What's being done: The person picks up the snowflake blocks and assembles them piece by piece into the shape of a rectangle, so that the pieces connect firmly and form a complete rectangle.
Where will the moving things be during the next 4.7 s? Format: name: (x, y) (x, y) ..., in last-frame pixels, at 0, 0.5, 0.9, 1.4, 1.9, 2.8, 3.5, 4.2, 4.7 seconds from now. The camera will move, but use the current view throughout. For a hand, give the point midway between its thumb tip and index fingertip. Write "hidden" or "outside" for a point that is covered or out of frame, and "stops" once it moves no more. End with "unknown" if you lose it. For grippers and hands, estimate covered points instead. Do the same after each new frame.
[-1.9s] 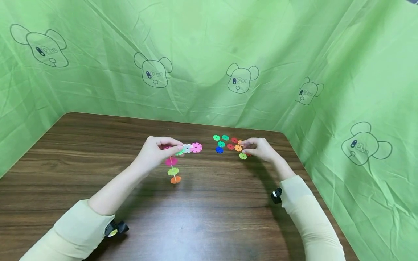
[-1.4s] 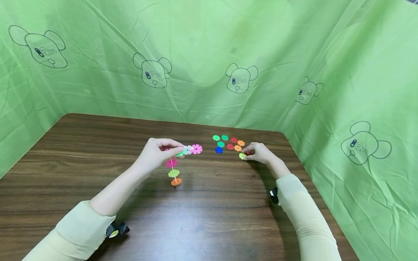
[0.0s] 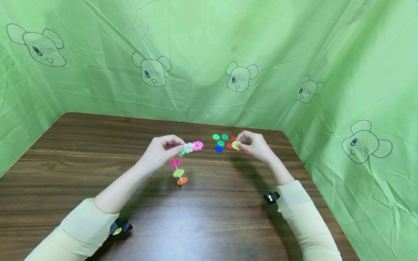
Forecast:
yellow-green snowflake block: (236, 145) (226, 141) (217, 142) (209, 147) (207, 148) (207, 151) (206, 152) (205, 152) (201, 148)
left hand: (183, 148) (183, 148) (184, 148) (185, 150) (187, 150) (192, 154) (193, 156) (192, 156) (189, 153)
right hand: (237, 144) (227, 140) (219, 141) (210, 146) (209, 149) (208, 151) (207, 153) (205, 151) (222, 143)

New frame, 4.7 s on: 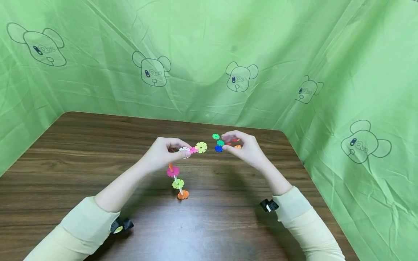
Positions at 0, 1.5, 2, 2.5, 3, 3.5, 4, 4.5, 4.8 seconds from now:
multicolored snowflake block assembly: (172, 167) (172, 167) (172, 168) (172, 169) (175, 168) (180, 169) (182, 170) (183, 172) (188, 175)
yellow-green snowflake block: (201, 147) (199, 146) (197, 146) (189, 141) (185, 139) (187, 140) (188, 142) (190, 143) (188, 147)
red snowflake block: hidden (247, 151) (247, 151) (248, 151) (242, 139) (220, 139) (202, 144) (199, 145) (197, 147)
left hand: (189, 152) (186, 149) (186, 150) (181, 148) (179, 147) (182, 150) (184, 151) (185, 152) (188, 152)
right hand: (222, 143) (246, 152) (246, 152) (246, 152) (239, 142) (217, 139) (200, 144) (195, 146) (194, 148)

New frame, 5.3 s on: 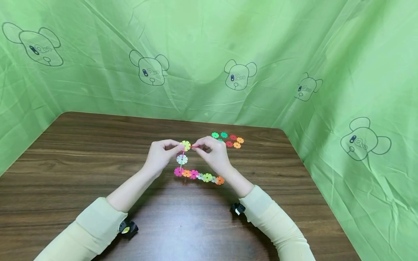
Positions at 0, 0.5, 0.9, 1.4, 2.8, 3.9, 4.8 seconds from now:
multicolored snowflake block assembly: (181, 173) (182, 177) (185, 177) (182, 176) (174, 177) stops
yellow-green snowflake block: (185, 146) (186, 148) (185, 150) (180, 151) (171, 151) stops
red snowflake block: (195, 146) (193, 149) (191, 150) (189, 152) (180, 150) stops
orange snowflake block: (237, 145) (237, 145) (237, 145) (237, 145) (237, 145) (237, 143) (228, 137)
left hand: (182, 147) (183, 150) (183, 152) (179, 153) (170, 152) stops
right hand: (191, 148) (191, 151) (189, 152) (189, 152) (233, 145) (237, 145) (228, 138)

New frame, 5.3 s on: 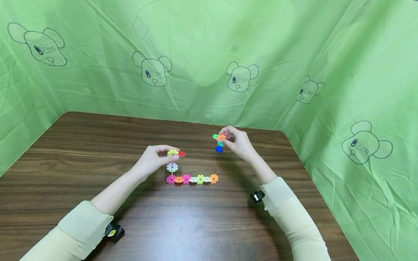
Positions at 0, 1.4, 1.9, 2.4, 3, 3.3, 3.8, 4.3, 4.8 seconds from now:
orange snowflake block: (221, 138) (192, 155) (191, 157) stops
right hand: (219, 138) (190, 156) (188, 157) (188, 158) (189, 158) (192, 154) (203, 147) (212, 147) (217, 149)

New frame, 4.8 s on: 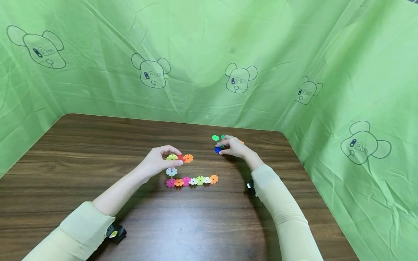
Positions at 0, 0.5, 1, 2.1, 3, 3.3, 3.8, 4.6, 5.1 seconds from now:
multicolored snowflake block assembly: (173, 183) (172, 182) (172, 182) (173, 177) (173, 176) (173, 176) (172, 175) (175, 172) (175, 172)
blue snowflake block: (218, 150) (219, 149) (219, 150) (213, 145) (199, 155) (197, 157) stops
right hand: (216, 150) (218, 150) (218, 150) (210, 145) (197, 153) (195, 154) stops

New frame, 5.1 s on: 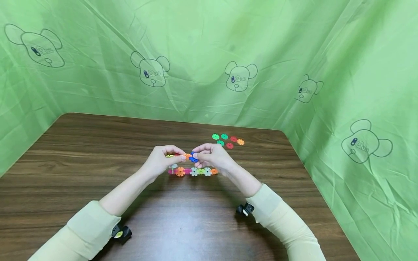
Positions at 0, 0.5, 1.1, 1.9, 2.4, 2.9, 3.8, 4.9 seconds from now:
right hand: (191, 154) (202, 147) (222, 139) (232, 142) (229, 145) (230, 147) (229, 150) (223, 139)

